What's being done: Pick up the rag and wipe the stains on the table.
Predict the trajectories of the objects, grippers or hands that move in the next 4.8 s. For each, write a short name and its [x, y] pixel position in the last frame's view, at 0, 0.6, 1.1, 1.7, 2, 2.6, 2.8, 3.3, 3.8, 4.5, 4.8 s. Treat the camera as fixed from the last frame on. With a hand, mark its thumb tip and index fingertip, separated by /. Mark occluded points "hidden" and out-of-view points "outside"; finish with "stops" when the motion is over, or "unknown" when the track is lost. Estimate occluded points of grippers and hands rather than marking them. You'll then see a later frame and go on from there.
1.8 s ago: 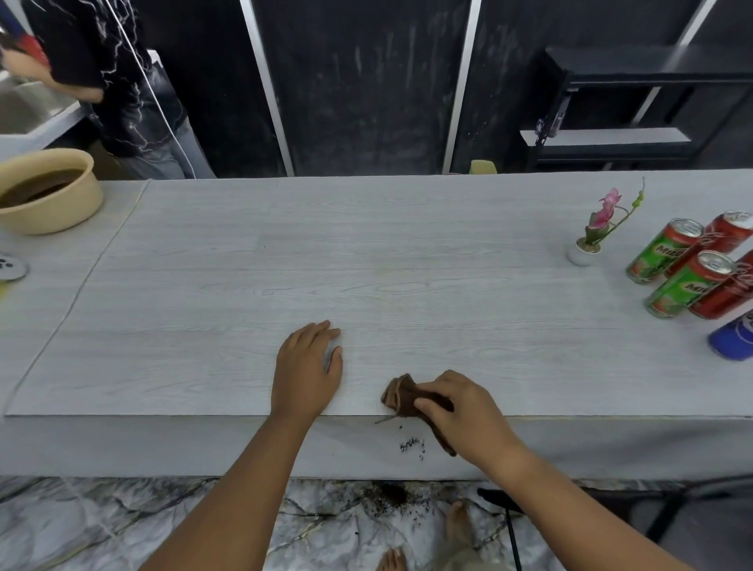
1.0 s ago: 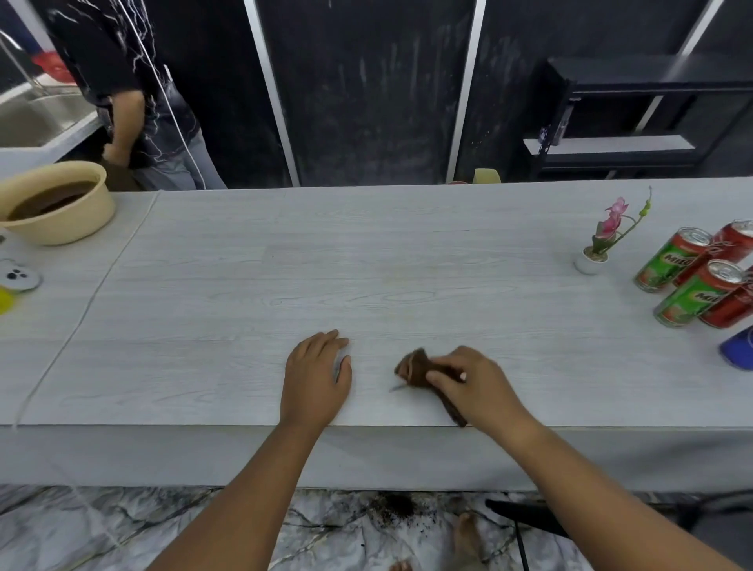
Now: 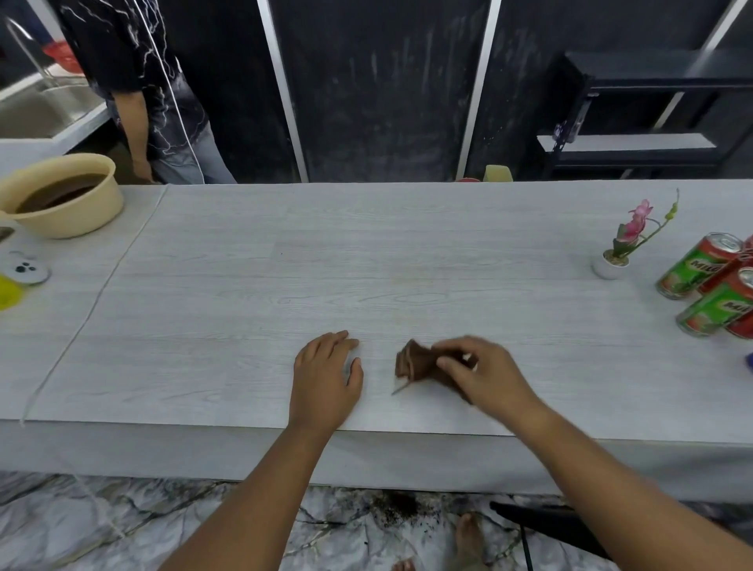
brown rag: [424, 364] [419, 276] [416, 400] [491, 400] [481, 418] [494, 407] [499, 403] [430, 402] [417, 358] [517, 388] [724, 493]
left hand: [353, 362]/[354, 344] [353, 361]/[353, 342] [352, 361]/[353, 343] [352, 362]/[352, 344] [352, 362]/[351, 344] [351, 362]/[351, 343] [352, 363]/[351, 344] [353, 361]/[352, 343] [355, 361]/[351, 344] [500, 386]/[487, 377] [676, 462]/[662, 446]
right hand: [441, 363]/[434, 352] [434, 281]/[427, 273] [440, 410]/[429, 397] [505, 408]/[501, 391] [497, 425]/[490, 404] [508, 432]/[501, 403] [519, 425]/[511, 401] [445, 411]/[443, 389] [433, 371]/[427, 344] [546, 400]/[547, 393] [747, 504]/[752, 475]

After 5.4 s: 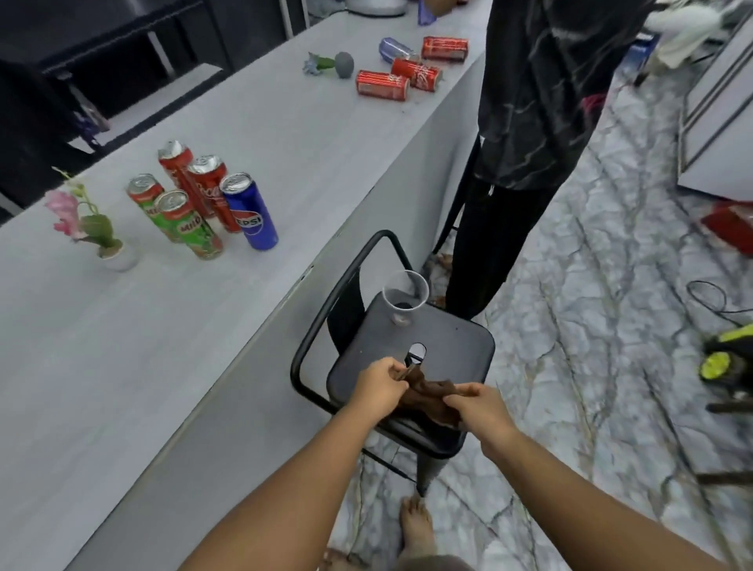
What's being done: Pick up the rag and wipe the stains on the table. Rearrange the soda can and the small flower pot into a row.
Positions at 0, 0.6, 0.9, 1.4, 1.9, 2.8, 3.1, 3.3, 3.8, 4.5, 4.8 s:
brown rag: [427, 397] [406, 403] [389, 411] [348, 428] hidden hidden hidden hidden hidden hidden hidden
green Milo can: [189, 225] [189, 225] [189, 225] [189, 225] [189, 225] [110, 290] outside outside outside outside outside
blue Pepsi can: [249, 212] [249, 212] [249, 212] [249, 212] [249, 212] [186, 256] [78, 327] [2, 381] outside outside outside
left hand: [405, 383]/[404, 377] [382, 386]/[385, 364] [288, 389]/[297, 365] [184, 374]/[185, 351] [201, 279]/[180, 258] [144, 298]/[105, 291] [33, 390]/outside outside outside outside outside
right hand: [448, 401]/[447, 397] [418, 395]/[415, 381] [345, 379]/[343, 359] [270, 339]/[272, 315] [241, 256]/[264, 217] [168, 292]/[176, 263] [68, 375]/[67, 340] [8, 427]/outside outside outside outside

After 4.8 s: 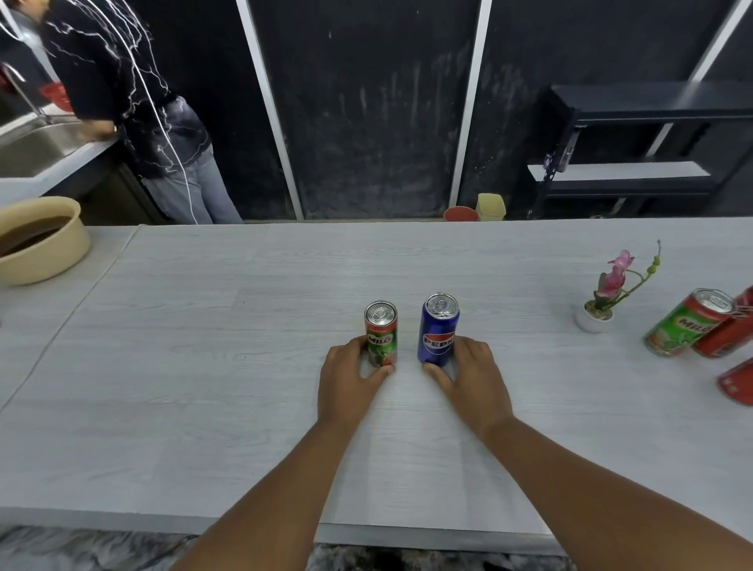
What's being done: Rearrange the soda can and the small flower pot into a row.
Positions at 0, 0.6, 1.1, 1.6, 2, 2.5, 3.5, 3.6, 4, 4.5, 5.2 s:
green Milo can: [689, 321] [689, 321] [689, 321] [689, 321] [688, 323] [585, 352] [367, 373] [358, 366] [336, 335] stops
red Coca-Cola can: [738, 383] [738, 383] [738, 383] [738, 383] outside [718, 368] [508, 348] [498, 345] [482, 335] [487, 331] [488, 331]
left hand: [392, 368]/[372, 344] [390, 392]/[363, 366] [564, 441]/[554, 412] [683, 366]/[649, 324] [692, 355]/[666, 326] [588, 386]/[565, 354] [383, 404]/[361, 375] [374, 397]/[353, 369] [353, 362]/[331, 340] stops
right hand: [429, 364]/[446, 342] [456, 385]/[480, 356] [627, 443]/[661, 422] [740, 380]/outside [742, 380]/outside [677, 393]/[715, 383] [492, 383]/[512, 358] [484, 379]/[501, 356] [467, 368]/[490, 345] [472, 363]/[492, 345] [473, 364]/[496, 343]

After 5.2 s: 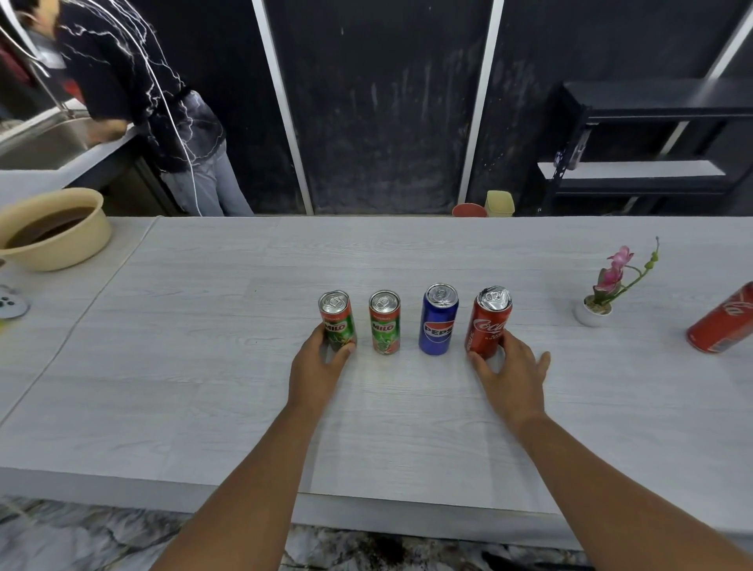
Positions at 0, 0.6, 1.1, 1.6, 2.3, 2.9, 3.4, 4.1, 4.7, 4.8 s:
red Coca-Cola can: [724, 321] [724, 321] [724, 321] [724, 321] [726, 320] [729, 328] [671, 334] [556, 323] [540, 323] [540, 323]
left hand: [354, 345]/[339, 326] [394, 416]/[382, 390] [504, 430]/[498, 393] [503, 452]/[494, 422] [507, 434]/[501, 400] [506, 432]/[500, 399] stops
right hand: [473, 352]/[496, 334] [503, 409]/[523, 379] [597, 428]/[605, 410] [683, 346]/[746, 342] [694, 331]/[725, 338] [690, 341]/[729, 343] [638, 353]/[676, 342] [536, 352]/[558, 324] [522, 355]/[545, 332] [522, 355]/[544, 332]

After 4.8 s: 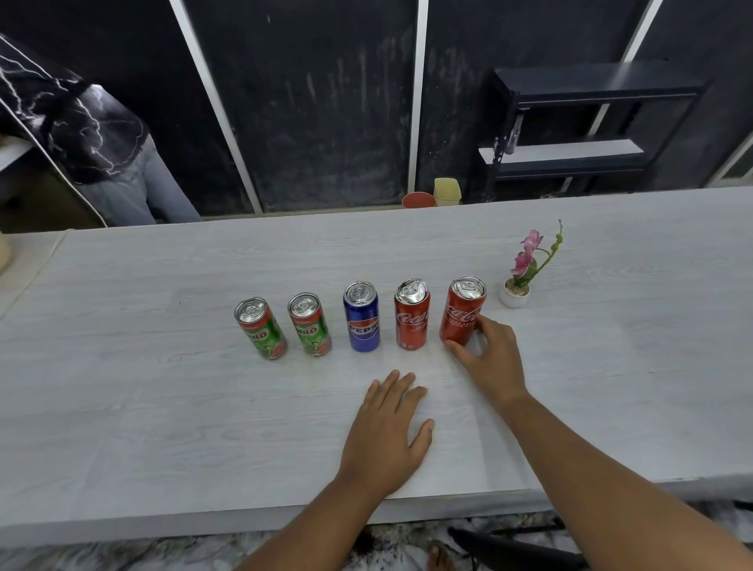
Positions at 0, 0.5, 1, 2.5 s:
small white pot with pink flower: [520, 279] [520, 279] [526, 282] [370, 378]
left hand: [427, 419]/[423, 387] [427, 419]/[423, 388] [427, 420]/[424, 389] [279, 428]/[278, 405]
right hand: [447, 343]/[467, 319] [506, 329]/[528, 314] [509, 297]/[526, 290] [346, 398]/[384, 384]

